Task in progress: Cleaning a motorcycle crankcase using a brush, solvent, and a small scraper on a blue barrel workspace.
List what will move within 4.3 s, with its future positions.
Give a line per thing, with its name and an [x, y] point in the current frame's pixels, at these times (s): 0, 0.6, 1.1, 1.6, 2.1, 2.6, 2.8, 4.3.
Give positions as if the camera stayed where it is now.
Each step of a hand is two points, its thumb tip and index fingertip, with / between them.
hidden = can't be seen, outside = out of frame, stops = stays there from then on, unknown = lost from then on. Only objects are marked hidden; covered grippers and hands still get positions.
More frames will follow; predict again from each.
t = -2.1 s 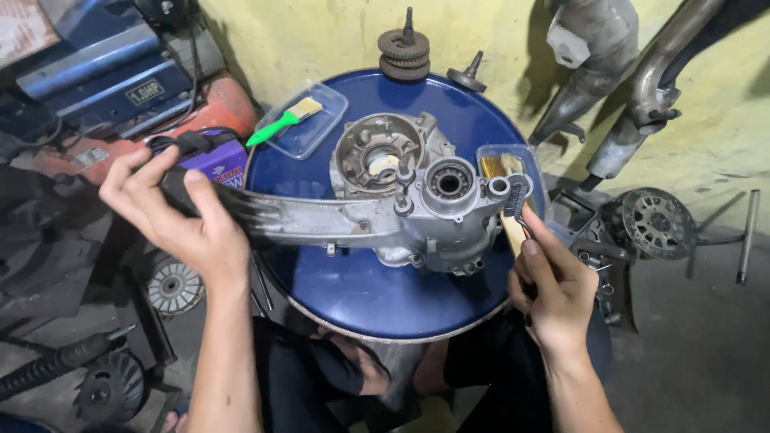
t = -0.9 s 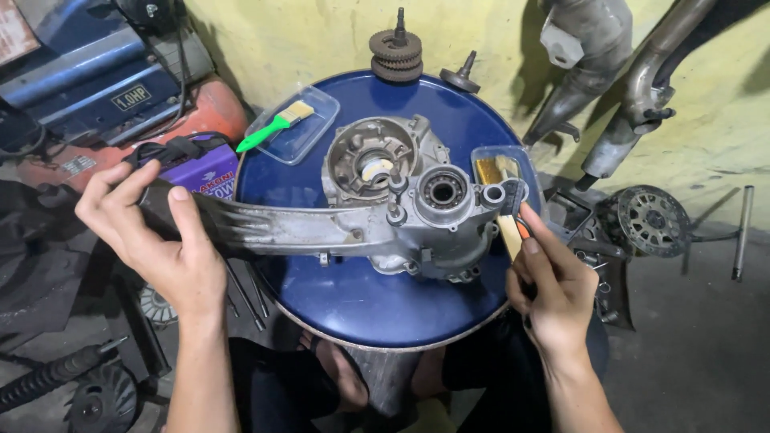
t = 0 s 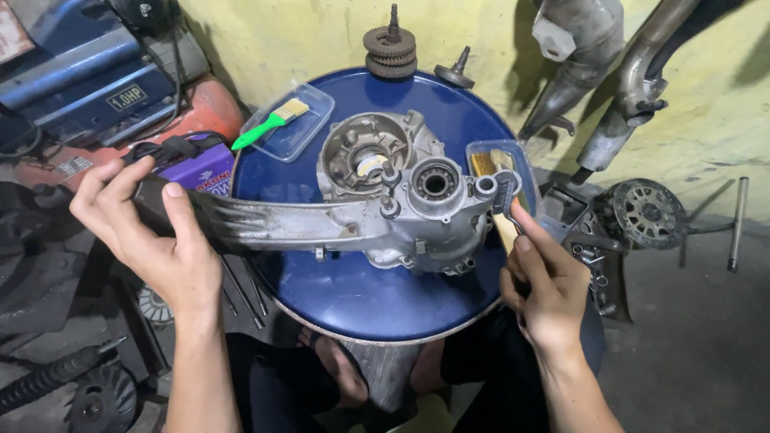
small black scrub brush: [509, 212] [508, 206] [508, 216] [508, 210] [508, 210] [508, 210] [510, 204] [510, 227]

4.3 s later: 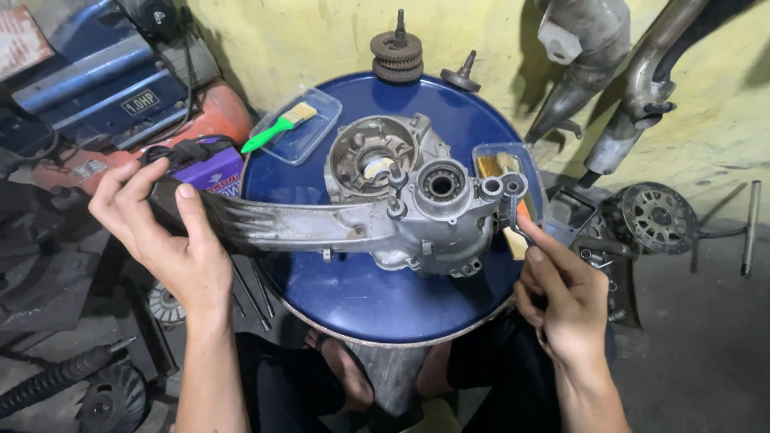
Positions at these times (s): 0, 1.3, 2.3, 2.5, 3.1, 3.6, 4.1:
small black scrub brush: [516, 229] [516, 210] [514, 217] [515, 202] [518, 229] [515, 201] [517, 231]
right hand: [534, 255]/[527, 217] [530, 232]/[526, 200] [533, 236]/[527, 204] [528, 219]/[524, 186] [537, 250]/[524, 214] [530, 222]/[527, 188] [538, 255]/[527, 218]

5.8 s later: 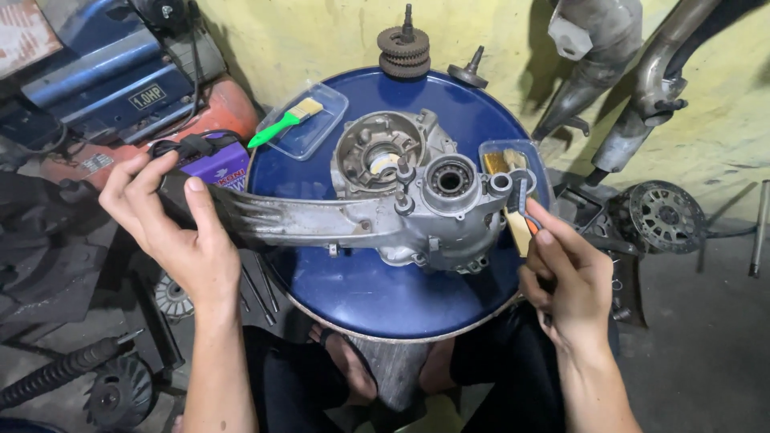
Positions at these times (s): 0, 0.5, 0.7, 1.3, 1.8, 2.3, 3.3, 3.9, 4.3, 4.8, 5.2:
small black scrub brush: [525, 214] [522, 209] [525, 199] [526, 225] [523, 195] [528, 223] [528, 228] [524, 196] [526, 226] [522, 208] [526, 207]
right hand: [543, 236]/[536, 203] [540, 232]/[535, 197] [536, 221]/[537, 186] [550, 247]/[535, 213] [534, 214]/[533, 180] [551, 245]/[537, 208] [550, 248]/[536, 213] [537, 215]/[533, 181] [549, 246]/[534, 213] [539, 227]/[531, 197] [545, 227]/[533, 193]

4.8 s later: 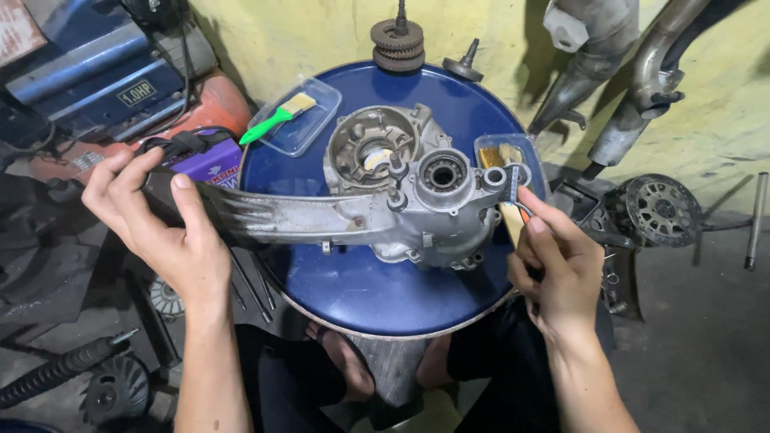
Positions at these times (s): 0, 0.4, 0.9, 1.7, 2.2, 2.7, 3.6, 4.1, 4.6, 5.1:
silver crankcase half with long arm: [380, 219] [382, 221] [379, 222] [382, 220] [386, 221] [382, 222] [378, 224] [377, 227] [369, 229] [370, 230]
small black scrub brush: [516, 202] [520, 201] [517, 202] [519, 223] [518, 198] [521, 217] [515, 205] [508, 228] [484, 249] [485, 253]
left hand: [173, 175]/[160, 154] [173, 176]/[157, 153] [170, 177]/[156, 155] [173, 175]/[159, 156] [179, 173]/[163, 156] [174, 177]/[158, 157] [170, 179]/[158, 158] [166, 182]/[155, 159] [159, 182]/[152, 159] [159, 184]/[152, 161]
right hand: [533, 221]/[525, 191] [539, 221]/[527, 187] [538, 222]/[521, 190] [546, 242]/[527, 210] [537, 216]/[525, 184] [545, 234]/[528, 205] [530, 222]/[519, 192] [524, 248]/[514, 216] [503, 271]/[492, 240] [507, 276]/[492, 248]

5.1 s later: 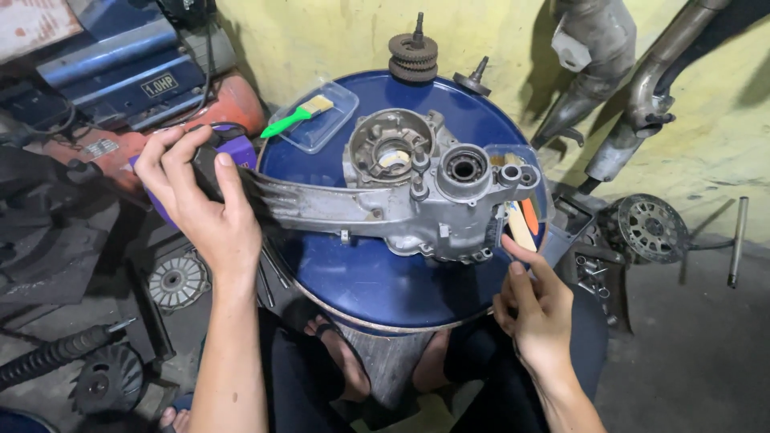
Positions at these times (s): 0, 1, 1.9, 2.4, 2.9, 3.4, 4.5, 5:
small black scrub brush: [497, 244] [480, 239] [470, 256] [512, 222] [504, 239] [503, 246] [505, 213] [524, 174]
right hand: [517, 265]/[503, 241] [486, 276]/[489, 244] [488, 291]/[479, 264] [521, 255]/[519, 223] [518, 275]/[515, 241] [512, 284]/[511, 250] [517, 240]/[516, 215] [529, 196]/[530, 170]

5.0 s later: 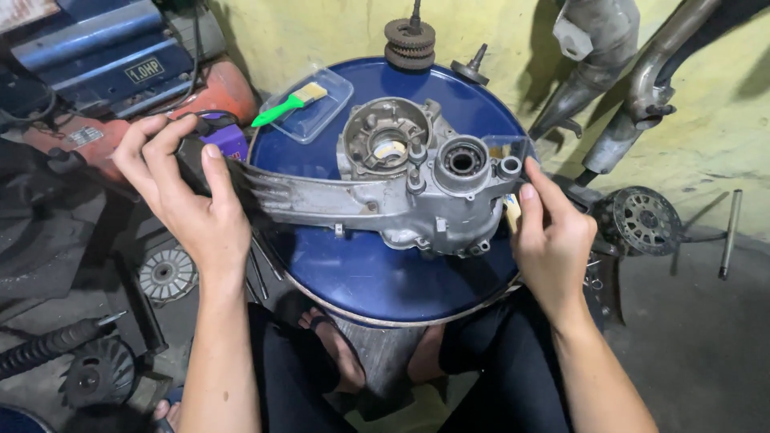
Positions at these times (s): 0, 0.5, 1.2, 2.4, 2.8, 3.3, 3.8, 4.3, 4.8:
small black scrub brush: [526, 166] [533, 174] [533, 189] [531, 183] [535, 196] [525, 166] [535, 190] [528, 169] [542, 188]
right hand: [530, 189]/[532, 162] [545, 192]/[541, 166] [544, 211]/[542, 181] [541, 201]/[533, 175] [550, 221]/[542, 196] [542, 181]/[530, 162] [551, 216]/[545, 186] [547, 187]/[534, 163] [561, 210]/[549, 179]

